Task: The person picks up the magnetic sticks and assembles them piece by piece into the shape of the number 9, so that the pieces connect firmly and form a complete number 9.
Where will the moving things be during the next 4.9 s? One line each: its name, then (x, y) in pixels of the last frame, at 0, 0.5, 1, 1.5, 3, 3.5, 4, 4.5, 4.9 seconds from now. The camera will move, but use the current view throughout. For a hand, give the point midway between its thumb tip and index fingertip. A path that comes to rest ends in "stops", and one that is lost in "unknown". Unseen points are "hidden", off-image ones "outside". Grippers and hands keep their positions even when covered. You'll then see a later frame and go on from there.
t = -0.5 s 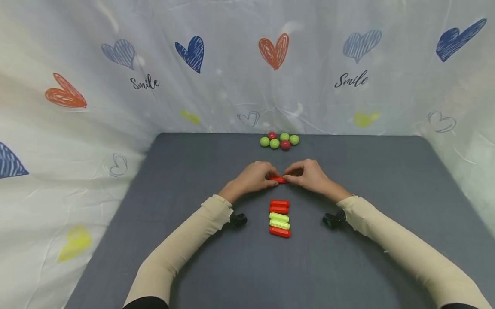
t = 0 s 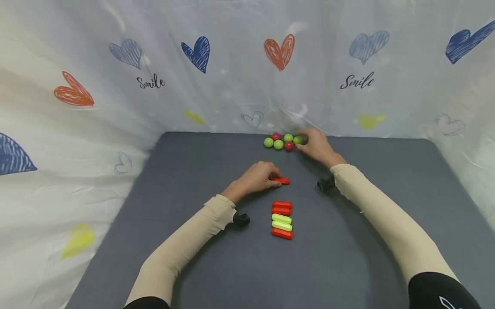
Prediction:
red magnetic stick: (282, 181) (281, 181) (283, 178) (285, 173) stops
green magnetic ball: (298, 141) (301, 142) (299, 170) (297, 173) (297, 172) (298, 172) (298, 171) (297, 167) (297, 166)
green magnetic ball: (268, 142) (268, 142) (268, 142) (268, 142) (268, 142) (269, 143) (264, 148) (268, 160) (270, 164)
left hand: (280, 182) (281, 182) (282, 177) (284, 173) (268, 147) (271, 142) (265, 146) (269, 159) (271, 164)
right hand: (295, 140) (298, 143) (297, 169) (295, 173) (294, 172) (294, 172) (294, 171) (294, 167) (294, 166)

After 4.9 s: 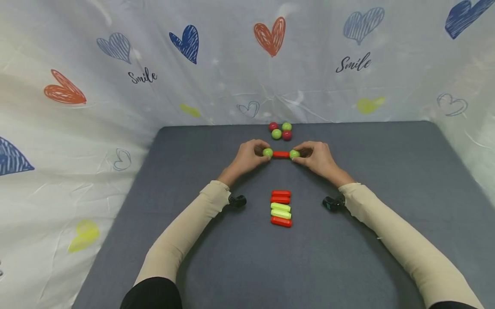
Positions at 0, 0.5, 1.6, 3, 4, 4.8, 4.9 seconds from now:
red magnetic stick: (282, 193) (282, 193) (282, 193) (280, 182) (266, 166) stops
left hand: (268, 153) (268, 154) (268, 155) (279, 185) (265, 165) stops

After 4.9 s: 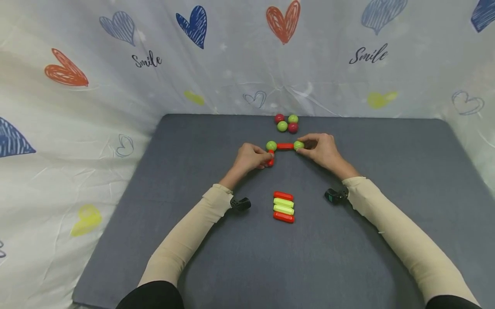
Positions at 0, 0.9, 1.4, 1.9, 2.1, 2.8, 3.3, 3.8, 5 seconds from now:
red magnetic ball: (293, 128) (293, 128) (292, 127) (294, 127) (298, 127) (312, 154) (278, 171) (272, 169) (271, 168)
left hand: (270, 157) (270, 158) (270, 158) (270, 158) (270, 158) (270, 157) (270, 156) (270, 156) (271, 169)
right hand: (296, 145) (296, 127) (292, 125) (292, 126) (296, 126) (309, 154) (276, 171) (271, 170) (273, 168)

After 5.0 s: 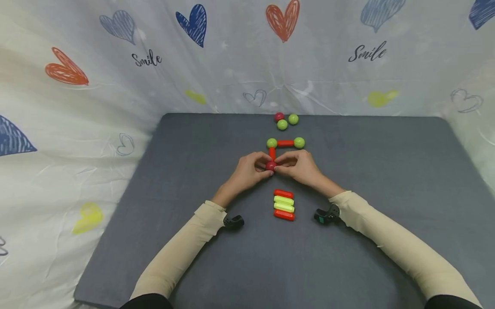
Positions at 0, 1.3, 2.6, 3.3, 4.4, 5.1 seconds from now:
red magnetic stick: (284, 194) (287, 193) (284, 165) stops
right hand: (273, 166) (282, 194) (279, 168) (278, 168) (314, 129) (292, 118)

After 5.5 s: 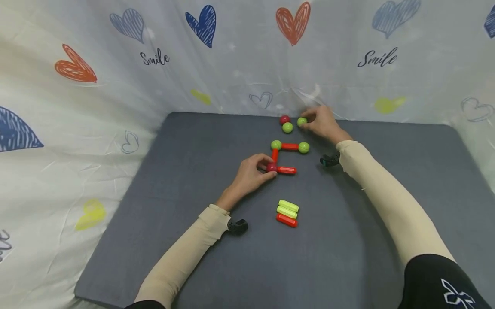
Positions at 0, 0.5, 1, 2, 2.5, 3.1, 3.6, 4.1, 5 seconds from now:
yellow-green magnetic stick: (288, 205) (288, 205) (288, 205) (288, 205) (288, 205) (285, 204) (288, 205) (302, 187) (299, 169)
green magnetic ball: (302, 123) (325, 141) (310, 171) (310, 167) (314, 162) (307, 159) stops
left hand: (273, 168) (273, 168) (273, 168) (273, 168) (271, 168) (267, 168) (266, 168) (265, 168) (272, 143)
right hand: (300, 122) (321, 139) (309, 169) (308, 165) (314, 158) (283, 202) (283, 208) (297, 186) (297, 165)

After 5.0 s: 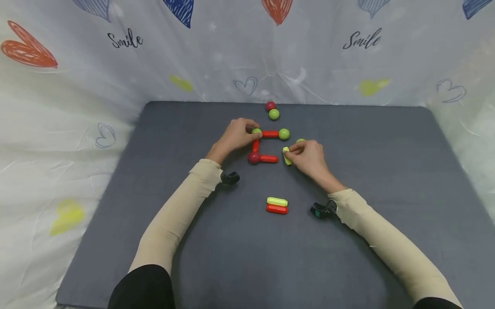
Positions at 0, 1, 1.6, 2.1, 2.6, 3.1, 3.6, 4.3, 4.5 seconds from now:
green magnetic ball: (301, 141) (301, 141) (301, 141) (301, 141) (301, 136) (305, 140) (292, 166) (281, 164) (281, 164)
left hand: (259, 131) (257, 133) (247, 142) (252, 162) stops
right hand: (286, 152) (283, 148) (283, 148) (285, 149) (302, 129) (301, 137) (290, 165) (280, 164) (284, 156)

